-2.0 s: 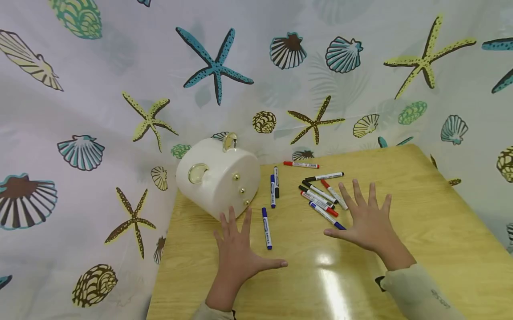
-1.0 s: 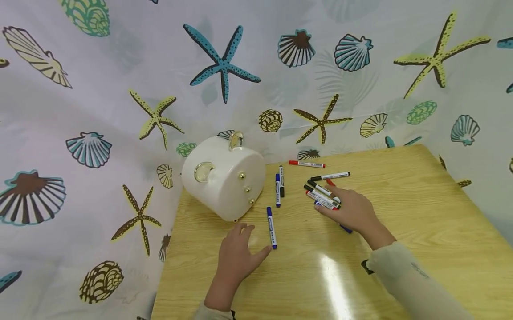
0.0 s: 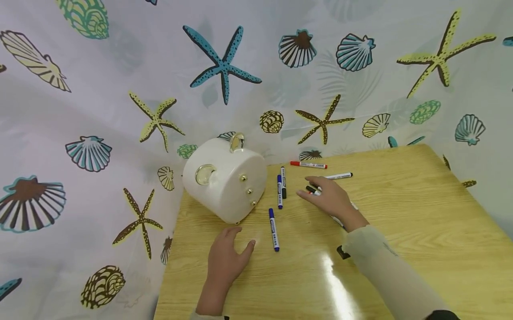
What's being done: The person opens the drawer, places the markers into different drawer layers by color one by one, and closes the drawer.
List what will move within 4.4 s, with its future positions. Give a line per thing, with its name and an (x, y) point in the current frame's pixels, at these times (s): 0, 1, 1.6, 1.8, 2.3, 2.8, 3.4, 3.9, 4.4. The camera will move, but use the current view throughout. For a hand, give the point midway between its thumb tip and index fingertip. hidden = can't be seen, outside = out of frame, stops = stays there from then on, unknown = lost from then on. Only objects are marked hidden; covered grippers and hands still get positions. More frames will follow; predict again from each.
left hand: (251, 231) (226, 209) (206, 187) (205, 181) (208, 172) (215, 165) stops
right hand: (301, 184) (264, 162) (245, 152) (240, 150) (237, 145) (235, 140) (231, 145) (232, 150) (232, 151)

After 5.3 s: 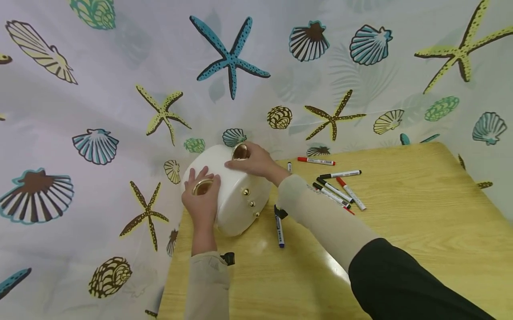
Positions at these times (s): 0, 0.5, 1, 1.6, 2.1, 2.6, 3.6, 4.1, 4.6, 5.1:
white drawer organizer with gold ears: (227, 189) (228, 197) (231, 201) (236, 200) (242, 197) (249, 194) stops
white top drawer with gold knob: (246, 188) (248, 196) (251, 201) (256, 202) (263, 199) (270, 196) (272, 197) stops
left hand: (219, 172) (220, 180) (223, 184) (229, 183) (236, 179) (243, 175) stops
right hand: (235, 158) (237, 163) (240, 169) (247, 169) (254, 167) (262, 164) (264, 162) (265, 161) (265, 162) (274, 156)

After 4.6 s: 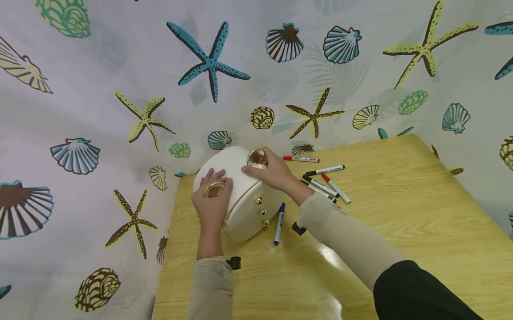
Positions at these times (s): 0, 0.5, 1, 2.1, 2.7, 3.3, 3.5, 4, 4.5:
right hand: (250, 162) (258, 155) (271, 183) (255, 202) (256, 204) (259, 208) (261, 209) (263, 212) (272, 217)

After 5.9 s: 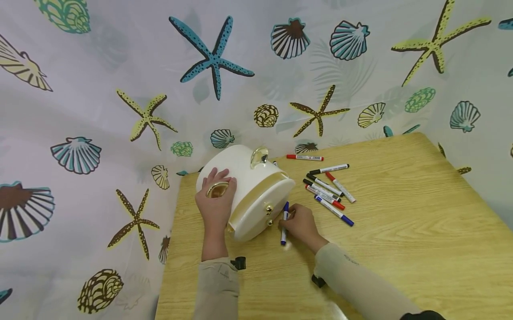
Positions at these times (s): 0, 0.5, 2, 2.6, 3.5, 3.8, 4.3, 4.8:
blue-capped marker: (285, 223) (290, 221) (309, 163) (287, 158) (271, 185) hidden hidden hidden
right hand: (284, 214) (289, 211) (309, 158) (287, 157) (273, 172) (283, 169) (293, 174) (285, 191)

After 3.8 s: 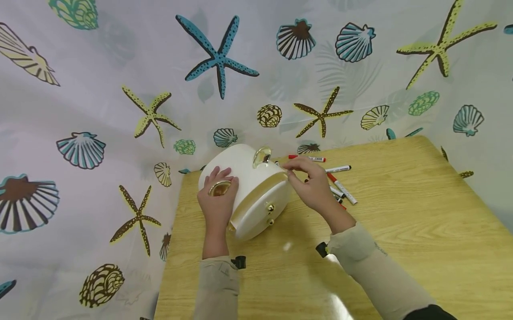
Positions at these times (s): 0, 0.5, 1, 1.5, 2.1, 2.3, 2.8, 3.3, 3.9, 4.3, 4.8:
blue-capped marker: hidden hidden hidden hidden hidden (294, 195) (297, 195) (295, 193) (301, 194) (307, 176) (320, 160)
right hand: (286, 169) (295, 174) (286, 191) (283, 192) (291, 195) (291, 196) (297, 196) (294, 194) (299, 193) (308, 184) (319, 168)

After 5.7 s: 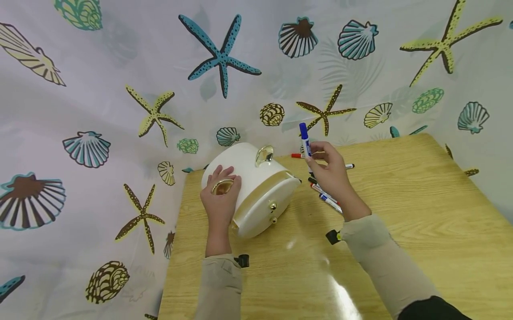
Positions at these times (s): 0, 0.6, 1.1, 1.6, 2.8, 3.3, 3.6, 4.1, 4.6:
blue-capped marker: (306, 144) (292, 147) (281, 155) (277, 161) hidden hidden hidden hidden hidden
right hand: (305, 152) (291, 153) (282, 159) (279, 166) (310, 160) (317, 164) (320, 169) (321, 178) (324, 194)

